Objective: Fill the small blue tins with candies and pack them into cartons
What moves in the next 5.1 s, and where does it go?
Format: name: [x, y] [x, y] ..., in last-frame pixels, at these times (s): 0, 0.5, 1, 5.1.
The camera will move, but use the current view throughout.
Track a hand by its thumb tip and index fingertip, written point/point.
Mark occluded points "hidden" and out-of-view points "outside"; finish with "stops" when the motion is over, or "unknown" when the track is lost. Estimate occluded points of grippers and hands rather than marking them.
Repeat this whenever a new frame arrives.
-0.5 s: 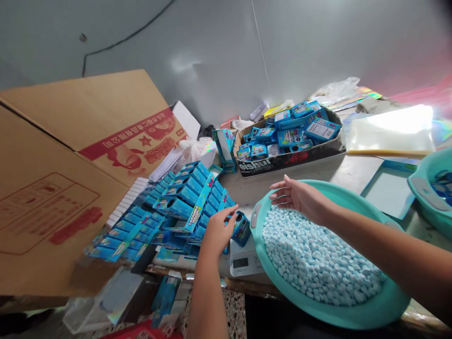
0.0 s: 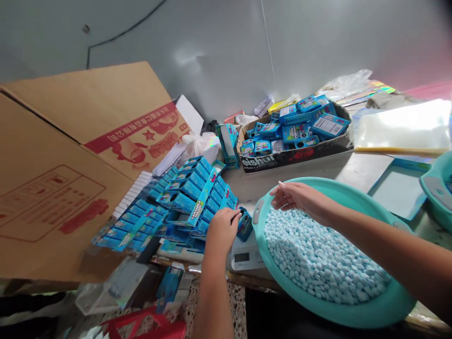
left hand: [239, 214]/[242, 213] [317, 261]/[312, 254] [321, 264]/[320, 260] unknown

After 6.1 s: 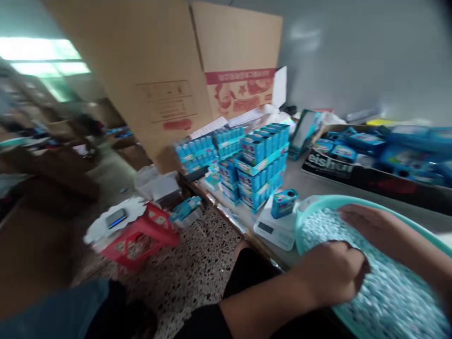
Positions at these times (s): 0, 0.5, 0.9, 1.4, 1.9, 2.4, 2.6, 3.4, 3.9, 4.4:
left hand: [371, 276]/[362, 270] [296, 190]/[298, 194] [293, 191]/[294, 194] [310, 199]/[315, 200] [300, 193]/[306, 187] [368, 284]/[358, 263] [364, 286]/[352, 275] [352, 277]/[342, 274] [301, 190]/[308, 192] [297, 195]/[301, 190]

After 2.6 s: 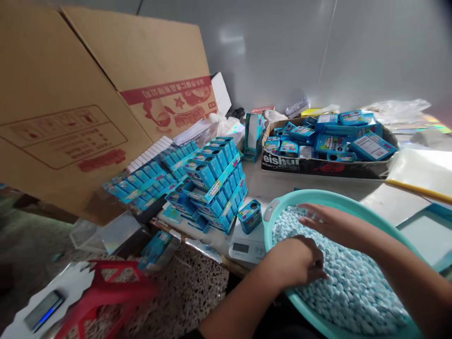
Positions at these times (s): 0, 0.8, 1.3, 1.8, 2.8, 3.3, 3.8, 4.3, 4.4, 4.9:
small blue candy tin: [250, 216] [250, 216] [250, 216] [250, 216] [250, 216] [250, 216] [250, 216] [250, 216] [250, 216] [258, 207]
left hand: [331, 281]/[321, 271] [321, 276]/[313, 275] [259, 205]/[266, 204] [257, 209]/[260, 202] [243, 229]/[237, 215] [237, 230]/[238, 219] [223, 245]/[227, 223] [219, 240]/[225, 225] [217, 240]/[224, 225] [259, 212]/[256, 201]
right hand: [300, 219]/[297, 208] [316, 248]/[312, 244] [317, 250]/[310, 243] [313, 248]/[307, 241] [307, 242]/[303, 236] [305, 240]/[303, 237] [303, 240]/[302, 236] [304, 239]/[303, 236] [304, 239]/[303, 235] [303, 238]/[301, 233]

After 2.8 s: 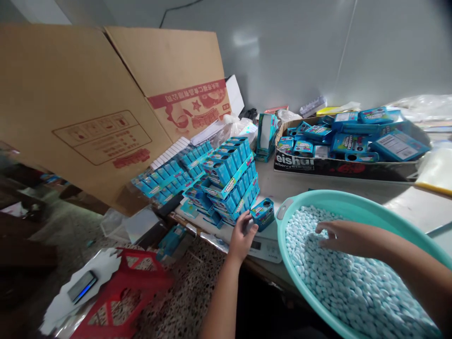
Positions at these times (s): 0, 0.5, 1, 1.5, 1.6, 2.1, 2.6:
small blue candy tin: [262, 214] [262, 214] [262, 214] [262, 214] [262, 214] [270, 205] [217, 191]
left hand: [256, 224]/[249, 212] [250, 226]/[251, 216] [237, 238]/[241, 218] [233, 233]/[238, 220] [231, 233]/[237, 220] [272, 209]/[269, 198] [203, 189]/[202, 182]

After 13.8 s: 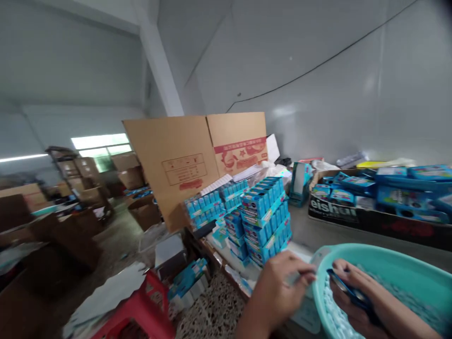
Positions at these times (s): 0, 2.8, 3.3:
bunch of shiny dark blue lids: [352, 293] [243, 234] [107, 274]
right hand: [333, 269]/[337, 281] [229, 220]/[231, 218] [115, 252]/[128, 251]

